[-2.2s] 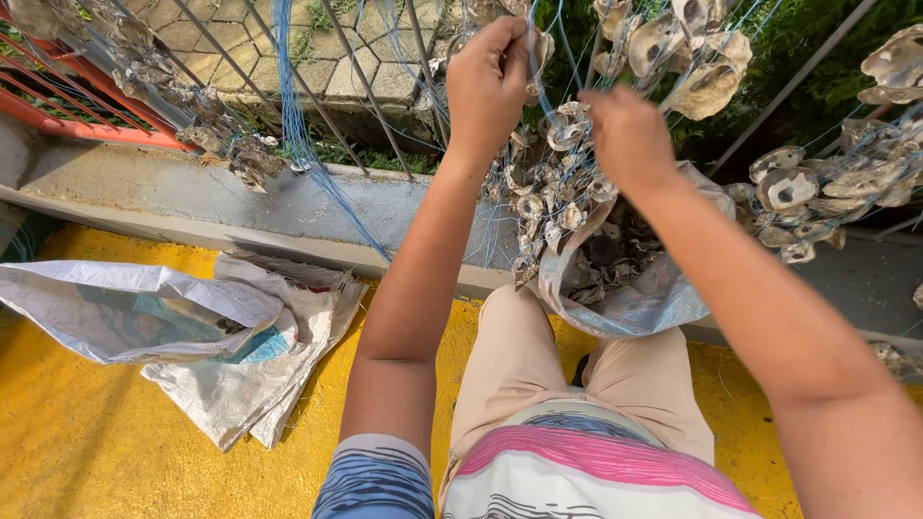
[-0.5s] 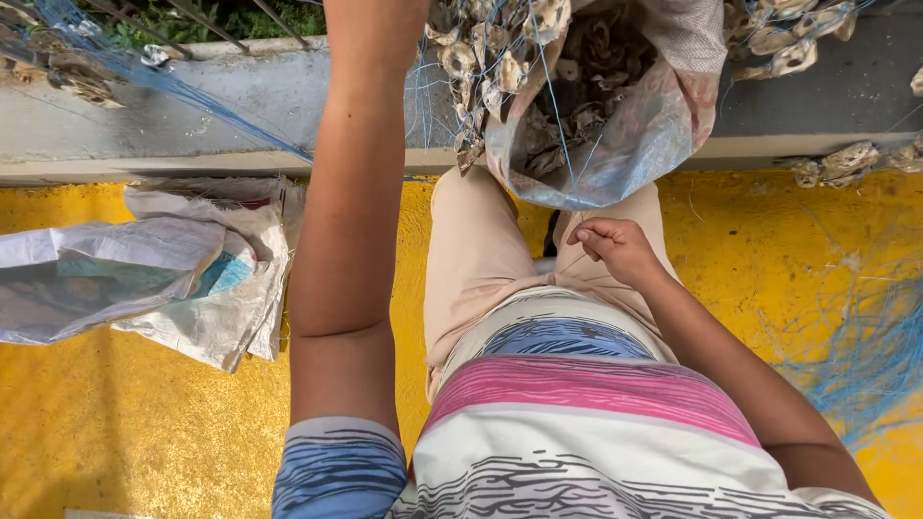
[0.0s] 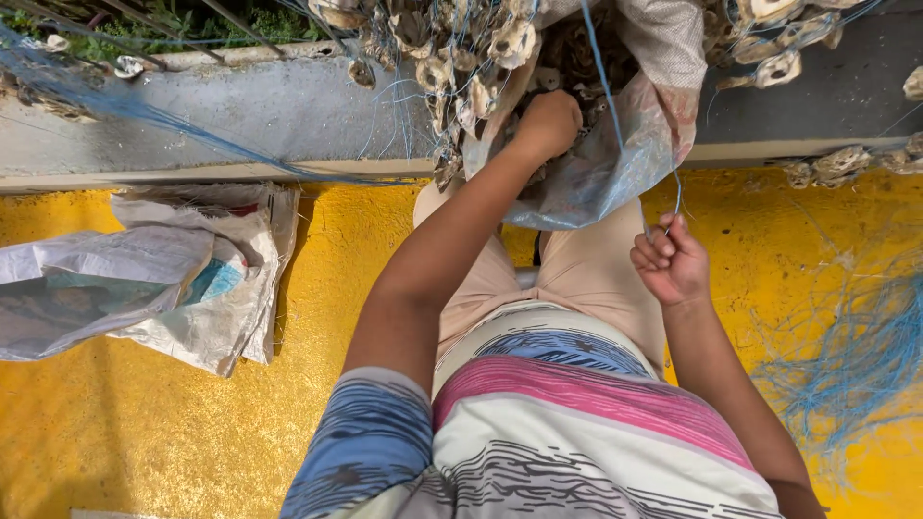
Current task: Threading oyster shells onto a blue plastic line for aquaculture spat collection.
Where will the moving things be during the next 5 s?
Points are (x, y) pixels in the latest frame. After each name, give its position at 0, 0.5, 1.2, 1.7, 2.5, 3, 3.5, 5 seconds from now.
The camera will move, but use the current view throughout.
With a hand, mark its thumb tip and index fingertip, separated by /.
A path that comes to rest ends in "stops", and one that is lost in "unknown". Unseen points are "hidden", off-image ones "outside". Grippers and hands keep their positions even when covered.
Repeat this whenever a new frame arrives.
blue plastic line: (617, 130) (598, 148) (595, 139) (564, 126) (556, 136) (501, 120) (541, 184) (469, 191)
small rough oyster shell: hidden hidden (510, 139) (454, 157) (455, 165) (512, 193) (461, 171) (433, 182)
left hand: (565, 122)/(572, 125) (568, 121)/(569, 128) (513, 165)/(509, 110) (437, 167)/(457, 119) (436, 173)/(466, 132) (507, 196)/(514, 160) (460, 185)/(461, 155) (397, 145)/(390, 108)
right hand: (682, 217)/(670, 223) (685, 202)/(670, 211) (713, 147)/(693, 133) (563, 173)/(559, 164) (547, 194)/(543, 188) (518, 195)/(514, 147) (712, 171)/(692, 163) (514, 220)/(505, 215)

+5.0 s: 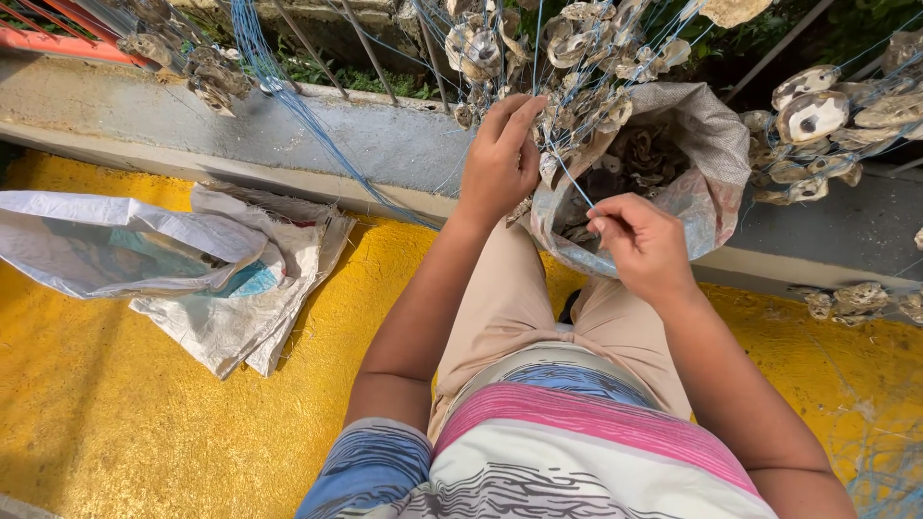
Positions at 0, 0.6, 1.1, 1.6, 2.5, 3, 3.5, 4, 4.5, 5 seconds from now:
blue plastic line: (574, 183) (564, 84) (549, 100) (570, 130) (560, 191) (555, 204) (678, 205) (674, 162) (687, 170) (654, 175)
small rough oyster shell: (549, 167) (561, 143) (549, 135) (518, 132) (573, 123) (542, 78) (562, 55) hidden hidden hidden
left hand: (528, 134)/(542, 98) (547, 127)/(565, 126) (546, 107)/(549, 102) (520, 95)/(533, 97) (558, 106)/(568, 97) (527, 101)/(533, 98) (531, 92)/(538, 74) (636, 163)/(636, 162) (640, 153)/(644, 137) (574, 227)/(577, 220)
right hand: (601, 220)/(594, 215) (564, 66)/(559, 60) (584, 72)/(577, 68) (641, 160)/(622, 146) (573, 269)/(567, 242) (589, 273)/(576, 246) (826, 287)/(829, 267) (796, 220)/(796, 215) (817, 211)/(820, 208) (686, 197)/(689, 193)

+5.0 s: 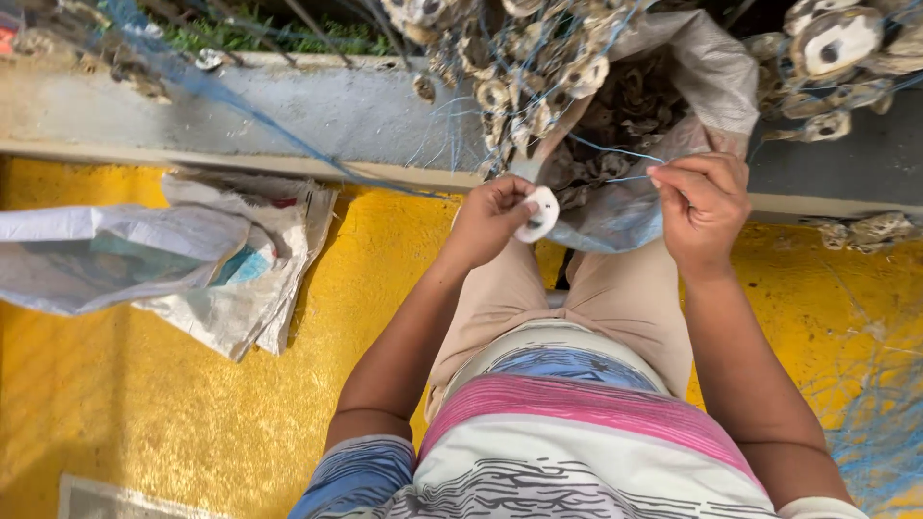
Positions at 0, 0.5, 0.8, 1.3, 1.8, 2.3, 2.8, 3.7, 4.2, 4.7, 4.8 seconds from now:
blue plastic line: (617, 151) (575, 152) (551, 165) (573, 220) (519, 179) (499, 193) (490, 166) (498, 178) (506, 181) (520, 166) (523, 162)
white oval oyster shell with dark spot: (537, 213) (532, 218) (536, 220) (525, 215) (515, 210) (503, 223) (482, 224) hidden hidden hidden hidden
left hand: (539, 209)/(542, 200) (530, 210)/(535, 194) (541, 218)/(544, 194) (504, 193)/(514, 176) (502, 200)/(505, 182) (489, 215)/(496, 192) (476, 200)/(488, 195) (487, 196)/(482, 191) (497, 189)/(499, 178) (503, 171)/(502, 166) (502, 170)/(502, 163)
right hand: (654, 174)/(657, 171) (584, 200)/(582, 195) (556, 223)/(556, 197) (691, 235)/(678, 230) (529, 224)/(533, 201) (512, 211)/(513, 203) (509, 163)/(499, 156) (527, 168)/(525, 162) (537, 173)/(534, 166) (557, 179)/(554, 176) (544, 172)/(550, 160)

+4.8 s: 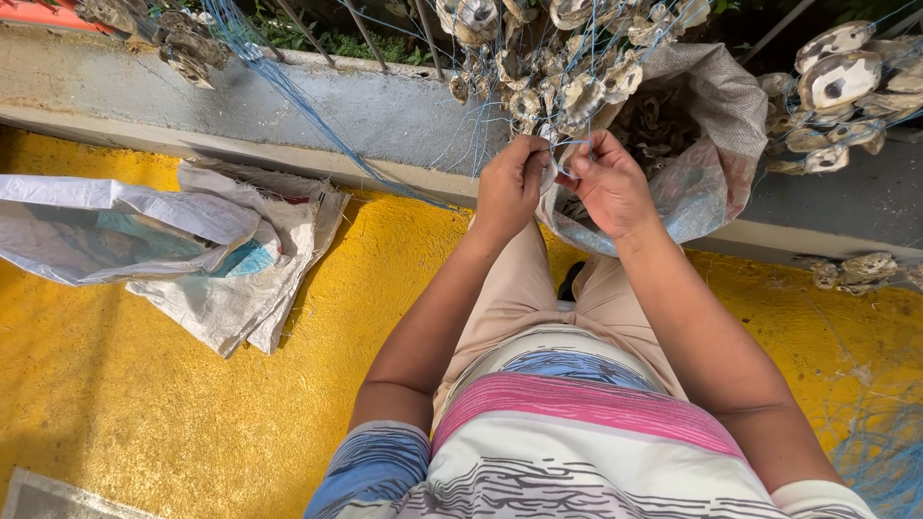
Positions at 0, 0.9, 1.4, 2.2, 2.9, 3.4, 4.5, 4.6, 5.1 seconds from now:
blue plastic line: (564, 150) (549, 170) (535, 165) (687, 135) (746, 111) (652, 159) (570, 215) (567, 217) (575, 215)
white oval oyster shell with dark spot: hidden (559, 181) (554, 196) outside outside (589, 126) stops
round white oyster shell: hidden hidden hidden hidden hidden (604, 190) (548, 245) (552, 241) (559, 249)
left hand: (543, 156)/(544, 149) (558, 177)/(555, 167) (534, 173)/(540, 167) (643, 171)/(656, 160) (670, 162)/(674, 153) (611, 188)/(617, 172) (563, 240)/(560, 230) (566, 242)/(561, 233) (563, 238)/(564, 243)
right hand: (582, 162)/(588, 151) (561, 235)/(553, 212) (558, 247)/(546, 222) (748, 145)/(738, 133) (816, 95)/(808, 99) (665, 184)/(663, 179) (599, 239)/(596, 234) (595, 229)/(596, 224) (579, 225)/(578, 222)

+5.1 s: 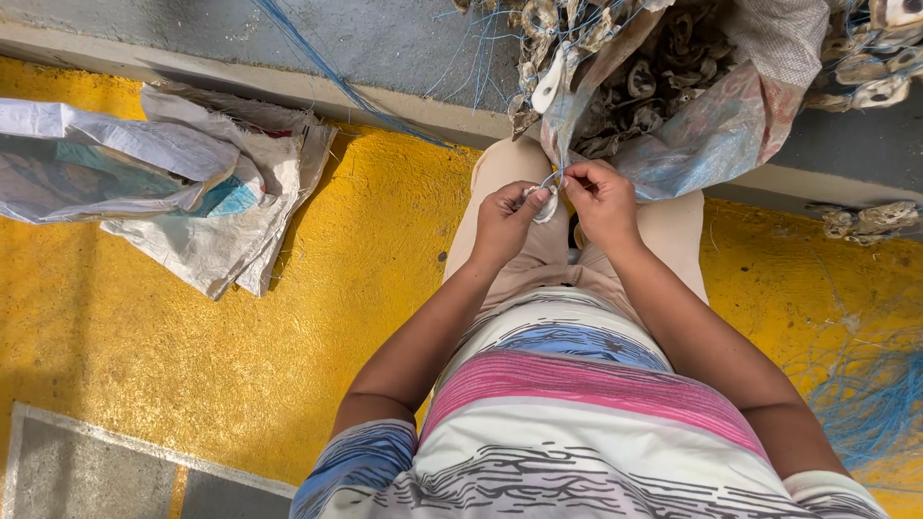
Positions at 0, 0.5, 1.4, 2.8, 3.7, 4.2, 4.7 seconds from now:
blue plastic line: (561, 166) (581, 147) (800, 52) (661, 63) (663, 73) (620, 116) (634, 117)
round white oyster shell: (542, 203) (559, 192) outside (621, 20) stops
knobbly white-grey oyster shell: hidden hidden hidden (595, 208) (627, 182) (612, 175) (596, 190)
left hand: (546, 192)/(548, 197) (552, 193)/(549, 194) (667, 88)/(668, 78) (598, 218)/(603, 208) (624, 196)/(628, 184) (611, 186)/(616, 171) (586, 183)/(599, 180)
right hand: (565, 177)/(564, 173) (574, 173)/(577, 170) (865, 83)/(872, 73) (668, 129)/(676, 115) (668, 140)/(689, 136) (635, 166)/(621, 146) (640, 175)/(638, 167)

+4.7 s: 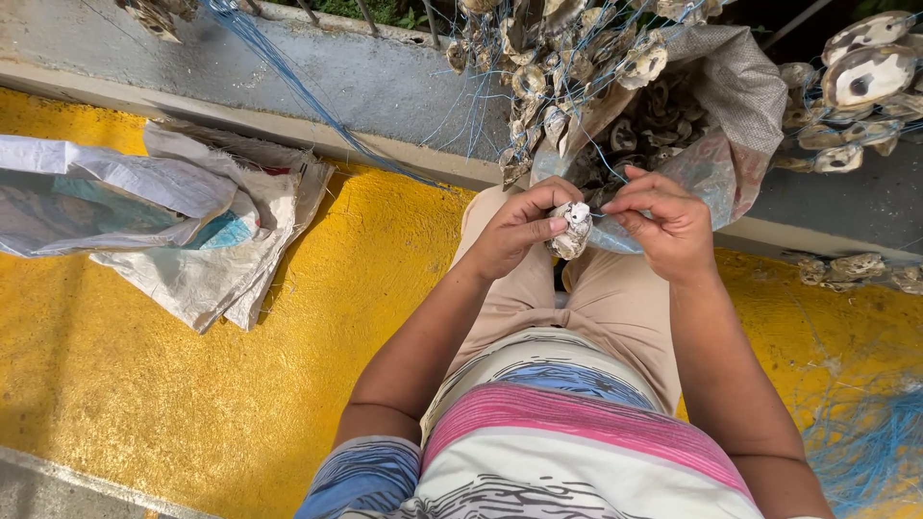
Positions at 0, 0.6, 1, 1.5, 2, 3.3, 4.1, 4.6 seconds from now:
blue plastic line: (606, 164) (579, 159) (562, 186) (576, 177) (563, 197) (572, 222) (578, 229) (570, 213)
knobbly white-grey oyster shell: (571, 229) (570, 205) (550, 229) (548, 235) (561, 237) (546, 245) (563, 267) (554, 250)
left hand: (561, 223)/(574, 220) (576, 217)/(572, 206) (561, 231)/(558, 213) (546, 214)/(556, 217) (562, 229)/(568, 228) (553, 234)/(552, 237) (570, 246)/(574, 249) (566, 243)/(567, 238)
right hand: (612, 216)/(610, 209) (598, 216)/(597, 191) (586, 209)/(587, 202) (581, 202)/(585, 199) (574, 209)/(571, 202) (578, 235)/(575, 227) (625, 243)/(617, 252) (605, 227)/(599, 238)

